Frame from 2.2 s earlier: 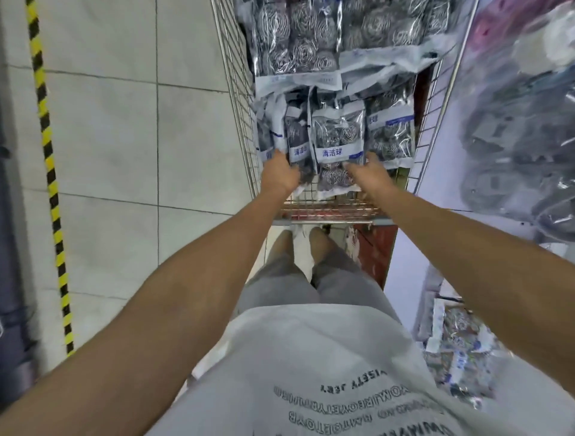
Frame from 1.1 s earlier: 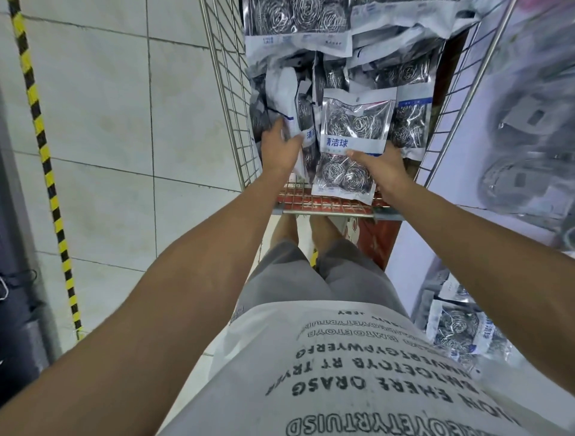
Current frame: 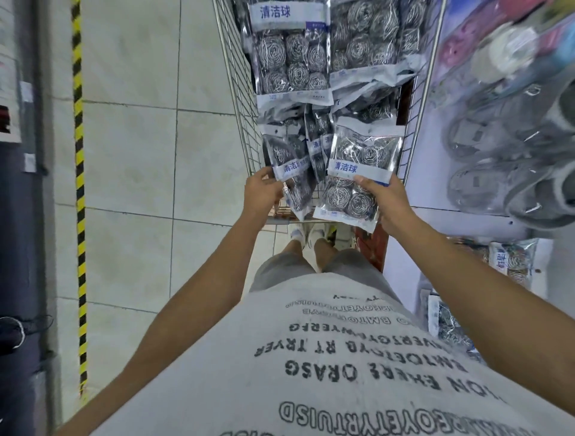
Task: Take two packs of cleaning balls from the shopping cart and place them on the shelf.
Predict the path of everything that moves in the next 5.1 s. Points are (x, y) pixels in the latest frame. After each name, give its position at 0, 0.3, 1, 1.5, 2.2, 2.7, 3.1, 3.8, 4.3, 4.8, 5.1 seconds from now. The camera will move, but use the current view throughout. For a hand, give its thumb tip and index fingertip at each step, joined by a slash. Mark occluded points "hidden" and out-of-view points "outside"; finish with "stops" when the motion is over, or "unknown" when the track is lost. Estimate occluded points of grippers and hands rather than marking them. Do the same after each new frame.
small pack of steel cleaning balls: (289, 169) (292, 164) (327, 190) (354, 324) outside (443, 411) (468, 399) (467, 389) stops
small pack of steel cleaning balls: (361, 173) (362, 164) (401, 238) (394, 411) outside outside outside outside stops
left hand: (282, 190)/(278, 173) (282, 190)/(285, 169) (330, 224)/(334, 181) (341, 343)/(358, 323) outside outside/(446, 389) (454, 408)/(466, 398) (463, 395)/(473, 369) (452, 421)/(453, 395) (350, 425)/(344, 397) (265, 364)/(264, 341)
right hand: (354, 178)/(364, 171) (365, 171)/(360, 165) (396, 249)/(402, 236) (390, 416)/(396, 405) outside outside outside outside outside outside (342, 424)/(356, 390)

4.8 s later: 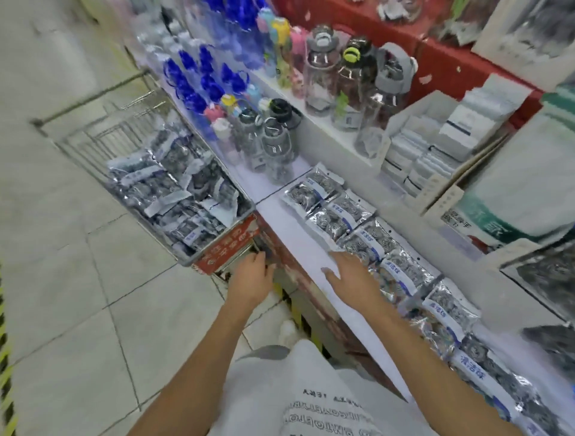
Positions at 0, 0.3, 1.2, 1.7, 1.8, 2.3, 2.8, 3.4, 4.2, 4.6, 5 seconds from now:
large pack of steel cleaning balls: (146, 184) (146, 184) (146, 184) (152, 182) (153, 184) (154, 179) (118, 168) (132, 193) (230, 274) (303, 389) outside
large pack of steel cleaning balls: (175, 151) (175, 151) (175, 151) (168, 145) (170, 146) (167, 148) (152, 128) (172, 181) (276, 326) outside outside
left hand: (271, 262)/(265, 261) (201, 273)/(197, 269) (138, 188)/(131, 192) (137, 180)/(128, 185) (138, 180)/(130, 185) (140, 167)/(136, 176) (102, 150)/(104, 156) (122, 188)/(127, 188) (217, 283)/(228, 259) (293, 420)/(300, 366) outside/(378, 400)
right hand: (326, 267)/(331, 252) (259, 257)/(265, 250) (180, 165)/(189, 160) (170, 145)/(182, 137) (170, 145)/(183, 137) (169, 146)/(175, 140) (151, 118)/(169, 118) (173, 167)/(193, 170) (290, 337)/(306, 335) outside outside

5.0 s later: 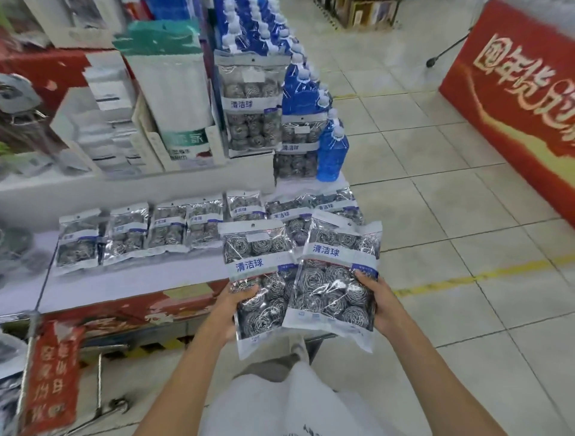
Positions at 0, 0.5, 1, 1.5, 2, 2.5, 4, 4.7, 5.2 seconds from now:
large pack of steel cleaning balls: (259, 280) (284, 222) (296, 208) (296, 211) (296, 210) (293, 215) stops
large pack of steel cleaning balls: (335, 277) (350, 216) (344, 206) (342, 208) stops
left hand: (262, 285)/(242, 276) (284, 228)/(273, 226) (297, 213)/(282, 216) (298, 210)/(276, 218) (290, 219)/(272, 214) (273, 238)/(260, 246) outside outside outside
right hand: (349, 276)/(352, 273) (362, 211)/(362, 210) (348, 197)/(354, 202) (350, 204)/(354, 204) (351, 198)/(357, 195) (304, 202)/(294, 201) outside outside outside

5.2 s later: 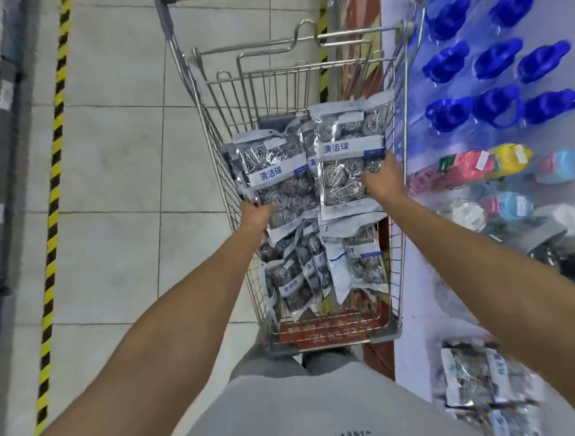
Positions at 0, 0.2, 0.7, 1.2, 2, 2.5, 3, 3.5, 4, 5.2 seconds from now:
large pack of steel cleaning balls: (280, 180) (279, 180) (281, 180) (255, 196) (283, 335) outside outside outside outside outside
large pack of steel cleaning balls: (350, 157) (346, 158) (341, 168) (347, 191) (357, 426) outside outside outside outside outside
left hand: (276, 208)/(251, 204) (281, 204)/(262, 202) (292, 186)/(278, 194) (264, 212)/(251, 199) (276, 404)/(292, 329) outside outside outside outside outside
right hand: (359, 177)/(377, 157) (363, 174)/(380, 154) (348, 171)/(366, 166) (363, 194)/(372, 178) outside/(393, 432) outside outside outside outside outside

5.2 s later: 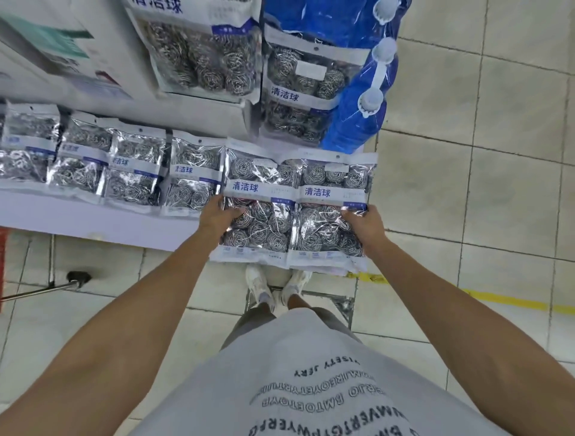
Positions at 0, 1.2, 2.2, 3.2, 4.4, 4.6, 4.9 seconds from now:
large pack of steel cleaning balls: (332, 209) (252, 260) hidden hidden hidden hidden hidden
left hand: (247, 209)/(226, 198) (24, 434)/(6, 435) outside outside outside outside outside
right hand: (342, 211)/(356, 208) (17, 376)/(7, 342) outside outside outside outside outside

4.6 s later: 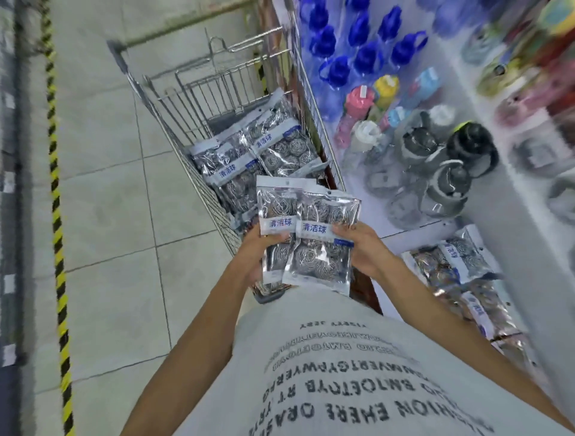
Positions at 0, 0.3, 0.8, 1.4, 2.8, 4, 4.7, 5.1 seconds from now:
small pack of steel cleaning balls: (280, 227) (303, 247) (374, 307) (446, 316) (465, 265) (454, 265) stops
small pack of steel cleaning balls: (322, 240) (349, 279) (415, 362) (478, 371) (490, 317) stops
left hand: (290, 238)/(284, 227) (313, 257)/(309, 242) (374, 313)/(376, 297) (437, 325)/(439, 313) (455, 265)/(450, 245) (286, 290)/(278, 284) (267, 269)/(259, 266) (266, 257)/(255, 256)
right hand: (329, 230)/(331, 234) (357, 272)/(362, 270) (425, 371)/(424, 366) (483, 383)/(478, 376) (493, 316)/(513, 336) (355, 286)/(358, 265) (303, 240)/(313, 227) (293, 232)/(308, 213)

